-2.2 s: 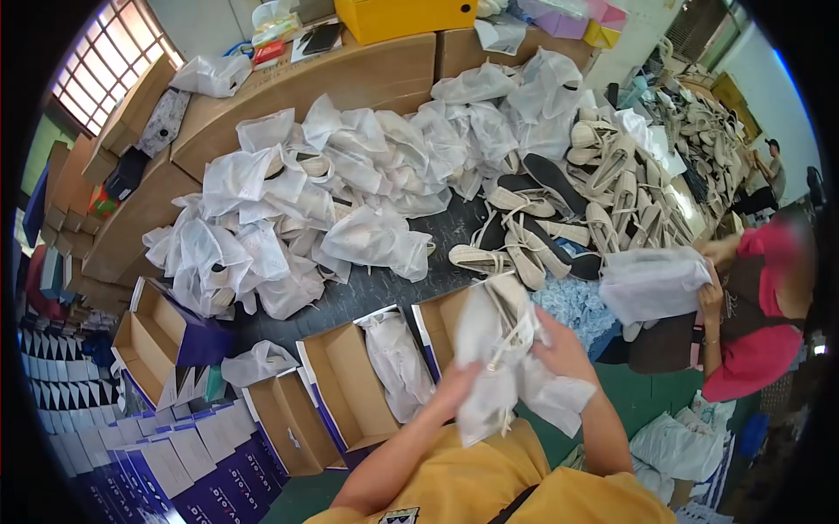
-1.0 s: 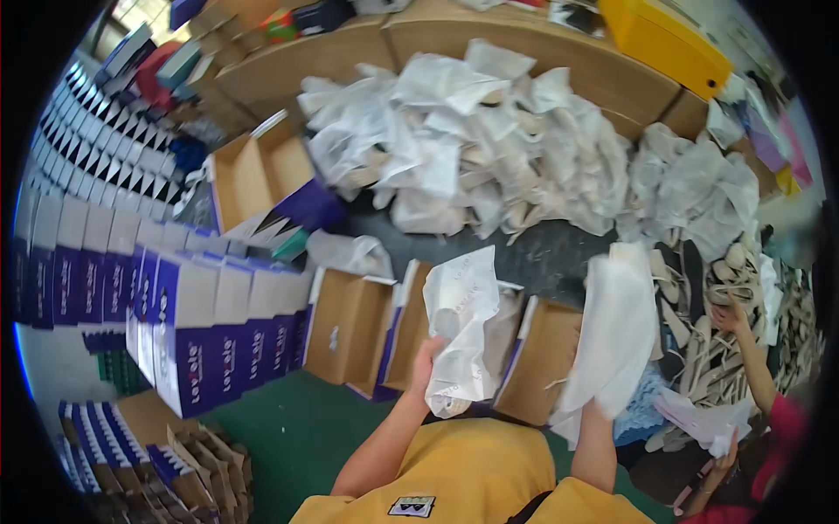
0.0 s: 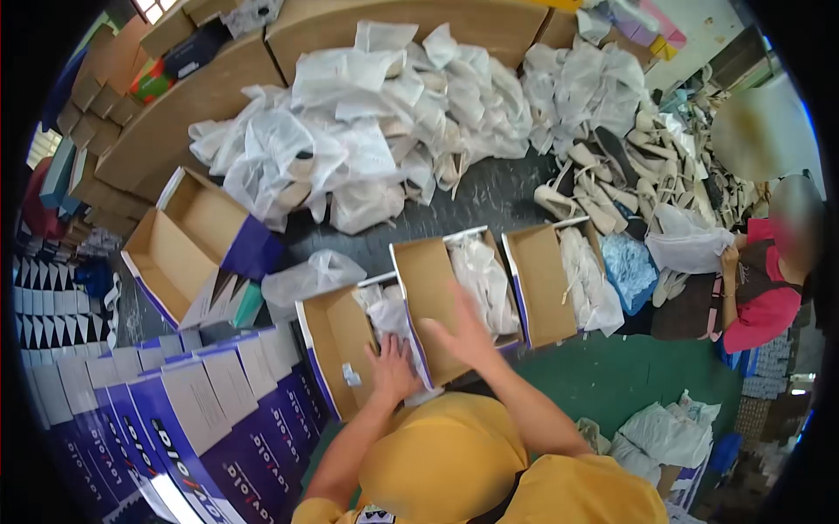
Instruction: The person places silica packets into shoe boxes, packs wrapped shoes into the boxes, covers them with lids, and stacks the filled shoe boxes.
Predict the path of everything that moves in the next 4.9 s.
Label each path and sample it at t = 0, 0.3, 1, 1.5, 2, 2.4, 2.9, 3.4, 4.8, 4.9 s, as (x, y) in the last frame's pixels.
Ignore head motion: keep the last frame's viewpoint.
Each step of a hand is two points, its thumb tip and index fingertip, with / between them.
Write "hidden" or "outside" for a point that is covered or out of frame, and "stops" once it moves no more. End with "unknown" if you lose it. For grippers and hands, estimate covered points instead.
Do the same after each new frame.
purple Laviola shoe box: (361, 347) (365, 345) (402, 330) (409, 313) (409, 320) (88, 468) (114, 458) (114, 458) hidden hidden
purple Laviola shoe box: (455, 301) (469, 298) (493, 289) (475, 295) (463, 308) (123, 498) (138, 473) (138, 473) hidden hidden
purple Laviola shoe box: (556, 282) (556, 282) (556, 282) (516, 278) (518, 294) outside (166, 486) stops
purple Laviola shoe box: hidden hidden hidden hidden hidden hidden hidden (221, 256) (425, 346) (425, 346)
purple Laviola shoe box: hidden hidden hidden hidden hidden hidden hidden (224, 224) (511, 338) (453, 320)
purple Laviola shoe box: (194, 242) (194, 242) (194, 242) (194, 242) (194, 242) (194, 242) (194, 242) (202, 196) (524, 313) (559, 290)
shoe in white wrapping bag: (384, 321) (397, 334) hidden hidden hidden hidden hidden hidden hidden hidden
shoe in white wrapping bag: (400, 327) (422, 354) hidden hidden hidden hidden hidden hidden hidden hidden
left hand: (420, 372)/(408, 338) (344, 375)/(314, 352) (433, 333)/(389, 323) (438, 312)/(402, 307) (459, 423)/(400, 406) unknown
right hand: (442, 321)/(458, 286) (482, 299)/(490, 277) (543, 303)/(549, 281) (542, 284)/(540, 275) (534, 279)/(515, 278) outside (192, 365)/(180, 335) (264, 163)/(263, 168) (606, 303)/(597, 290) (617, 283)/(611, 270)

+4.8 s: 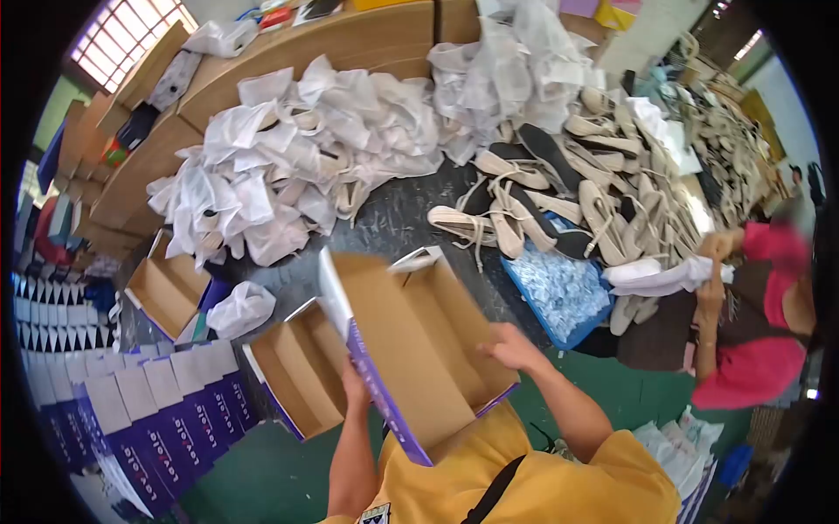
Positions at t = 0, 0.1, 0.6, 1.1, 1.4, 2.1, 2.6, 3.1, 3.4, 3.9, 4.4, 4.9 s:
purple Laviola shoe box: (299, 369) (299, 369) (248, 348) stops
purple Laviola shoe box: (406, 367) (353, 344) (338, 339) stops
purple Laviola shoe box: (419, 343) (436, 324) (445, 305) stops
shoe in white wrapping bag: (278, 238) (278, 238) (278, 238) (278, 238) (278, 238) (278, 238) (278, 238) (275, 236) (285, 234) (241, 253) (349, 312) (354, 327)
shoe in white wrapping bag: hidden hidden hidden hidden hidden hidden hidden (517, 60) (497, 73) (413, 199) (363, 317) (368, 323)
shoe in white wrapping bag: hidden hidden hidden hidden hidden hidden hidden hidden hidden hidden (246, 204) (274, 150)
handful of silica packets: hidden hidden hidden (594, 287) (419, 340) (332, 351) (275, 376) (275, 376) (275, 376) (275, 376) (275, 376) hidden
silica packets: hidden hidden hidden hidden (431, 328) (384, 334) (384, 334) (384, 334) (384, 334) (384, 334) hidden hidden
silica packets: hidden hidden hidden hidden (428, 326) (462, 304) stops
left hand: (359, 362)/(353, 355) (355, 361)/(343, 354) (296, 365)/(293, 368) (377, 352)/(359, 326) (397, 326)/(414, 316) (329, 342)/(337, 340) (231, 326)/(225, 318) (266, 233)/(253, 227) (279, 229)/(278, 229) (248, 276)/(261, 264) (345, 330)/(335, 327) (309, 136)/(289, 147)
right hand: (486, 343)/(479, 327) (500, 320)/(496, 303) (556, 291)/(566, 282) (579, 284)/(579, 284) (420, 318)/(420, 310) (482, 314)/(485, 308) (352, 322)/(343, 313) (497, 100)/(514, 88) (474, 107)/(496, 104) (414, 260)/(417, 234) (360, 331)/(363, 310) (469, 83)/(500, 74)

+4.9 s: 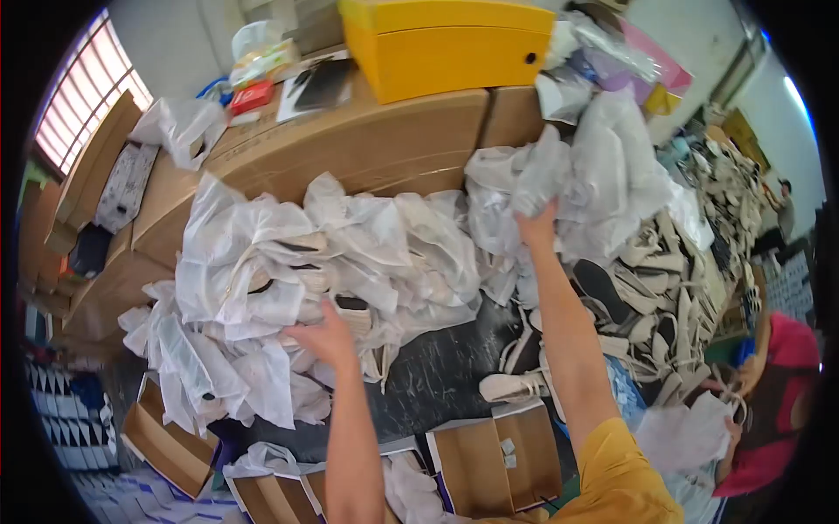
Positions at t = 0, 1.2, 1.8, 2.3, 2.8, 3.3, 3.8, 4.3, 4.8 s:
purple Laviola shoe box: (273, 500) (273, 500) (273, 500) (273, 500) (273, 500) (273, 500) (273, 500) (330, 509) (331, 505)
purple Laviola shoe box: (380, 491) (380, 491) (380, 491) (380, 491) (380, 491) (380, 491) (402, 505) stops
purple Laviola shoe box: (496, 458) (496, 458) (496, 458) (496, 458) (496, 458) (496, 458) (496, 458) (496, 458) (498, 476)
shoe in white wrapping bag: (273, 312) (524, 449) (524, 449) (524, 449) (524, 449) (524, 449) (524, 449) (524, 449) hidden
shoe in white wrapping bag: (540, 177) (540, 443) (540, 443) (540, 443) (540, 443) (540, 443) (540, 443) (540, 443) hidden
shoe in white wrapping bag: hidden (193, 397) (187, 380) outside outside outside outside hidden hidden
shoe in white wrapping bag: hidden hidden (521, 293) (533, 487) outside outside outside hidden hidden
left hand: (323, 304)/(295, 315) (510, 488)/(514, 468) (227, 384)/(237, 374) outside outside outside/(290, 521) outside/(276, 520) outside/(294, 515) (358, 515)/(317, 514)
right hand: (521, 211)/(556, 195) (594, 365)/(595, 363) (552, 323)/(540, 310) (559, 494)/(530, 477) outside outside/(310, 518) (408, 506)/(421, 489) outside/(462, 505) (515, 477)/(516, 464)

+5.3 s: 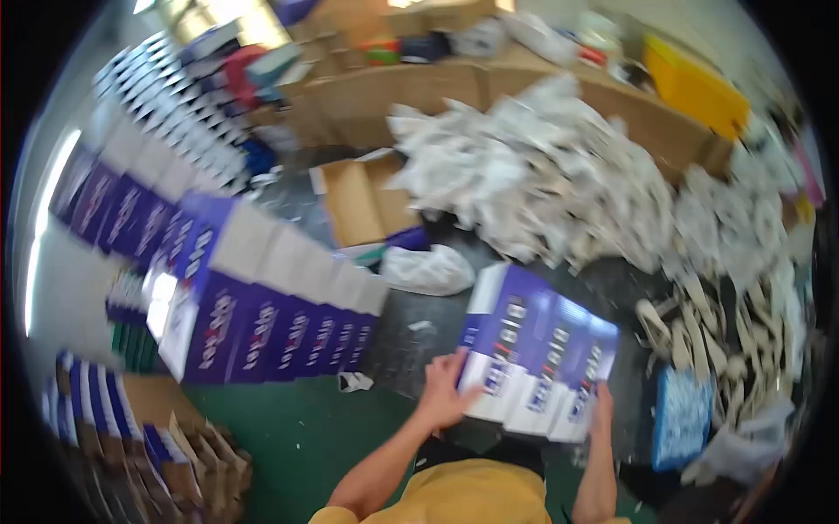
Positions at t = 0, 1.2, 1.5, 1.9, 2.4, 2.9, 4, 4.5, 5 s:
purple Laviola shoe box: (498, 341) (151, 226) (150, 222) (150, 222) (150, 222) (150, 222) (150, 222) hidden hidden
purple Laviola shoe box: (540, 364) (173, 234) (163, 233) (163, 233) (163, 233) (163, 233) (163, 233) hidden hidden
purple Laviola shoe box: (583, 380) (207, 273) (193, 250) stops
purple Laviola shoe box: hidden hidden hidden (362, 229) (454, 252) (453, 373) (512, 366) stops
purple Laviola shoe box: (367, 199) (367, 199) (367, 199) (354, 188) (453, 224) (585, 377) (622, 410) hidden hidden
left hand: (471, 381)/(454, 349) (140, 300)/(136, 289) (214, 350)/(210, 341) (333, 398)/(339, 399) (376, 322)/(404, 314) (432, 360)/(445, 363) (546, 419)/(543, 396) outside (158, 500)/(157, 497)
right hand: (600, 378)/(588, 375) (209, 349)/(217, 309) (361, 278)/(362, 248) (403, 225)/(402, 213) (548, 306)/(566, 277) (615, 419)/(630, 407) (682, 396)/(695, 384) (290, 469)/(285, 468) (201, 462)/(202, 460)

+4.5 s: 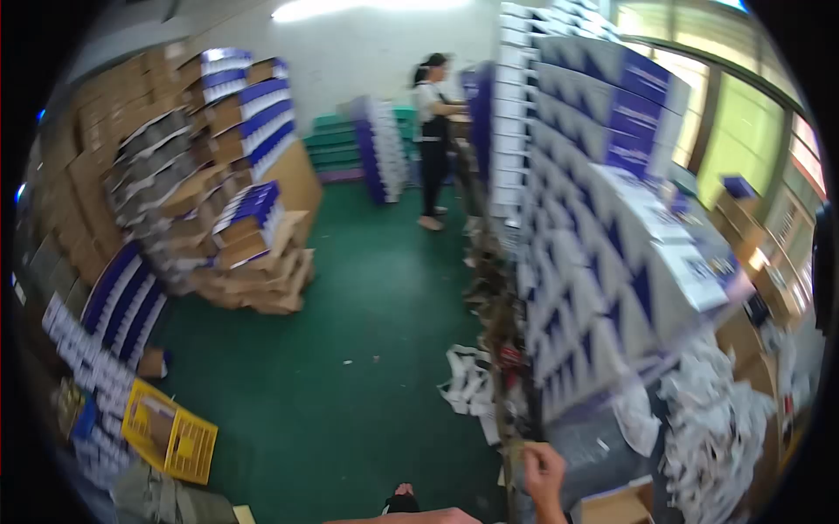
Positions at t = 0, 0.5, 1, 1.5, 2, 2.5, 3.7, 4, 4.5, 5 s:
tall stack of nested shoe boxes: (511, 131) (511, 131) (511, 131) (511, 131) (523, 118) (543, 120) (439, 359) outside hidden (773, 380)
left hand: outside (311, 279)/(317, 278) (387, 193)/(397, 191) (442, 99)/(445, 92) (498, 46)/(506, 49) (488, 51)/(495, 52) (388, 35)/(390, 14) outside unknown
right hand: (529, 452)/(527, 448) (376, 314)/(376, 312) (392, 186)/(392, 184) (450, 184)/(453, 183) (477, 193)/(478, 199) (480, 202)/(478, 203) (311, 319)/(336, 327) (306, 429)/(330, 440) outside (716, 456)/(715, 440)

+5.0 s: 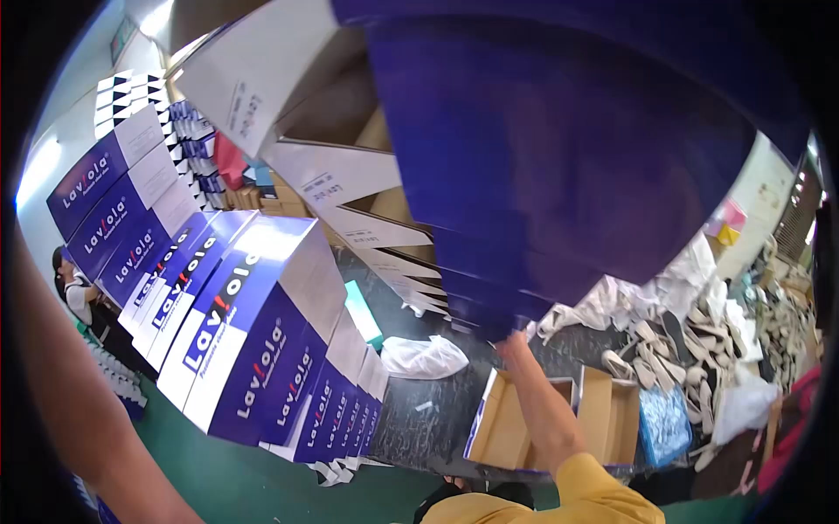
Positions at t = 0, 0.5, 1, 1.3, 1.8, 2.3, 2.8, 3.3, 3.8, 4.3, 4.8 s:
purple Laviola shoe box: (518, 422) (518, 422) (518, 422) (518, 422) (518, 422) (518, 422) (518, 422) (526, 404) (531, 399) stops
tall stack of nested shoe boxes: (498, 183) (319, 185) (349, 118) (350, 142) (332, 249) stops
purple Laviola shoe box: hidden hidden outside outside (586, 172) (478, 374) (443, 385) (450, 384) (471, 377) (489, 384) (489, 384)
purple Laviola shoe box: hidden hidden hidden outside (592, 149) (553, 359) (521, 201) (536, 225) stops
handful of silica packets: hidden hidden hidden hidden hidden hidden hidden hidden (671, 432) (683, 424) (625, 396)
left hand: (428, 30)/(367, 16) (402, 78)/(366, 66) (415, 67)/(382, 44) (410, 69)/(377, 47) (575, 82)/(569, 67) (481, 396)/(489, 395) (468, 387)/(446, 365) (480, 408)/(478, 404) (491, 392)/(486, 376) (598, 402)/(593, 389) (629, 392)/(628, 391)
right hand: (520, 299)/(500, 293) (414, 249)/(399, 258) (520, 31)/(530, 17) outside (725, 163)/(731, 133) (591, 363)/(591, 366) (560, 252)/(563, 242) (629, 431)/(637, 419) (664, 432)/(669, 426) (679, 421)/(681, 419) (640, 386)/(639, 379)

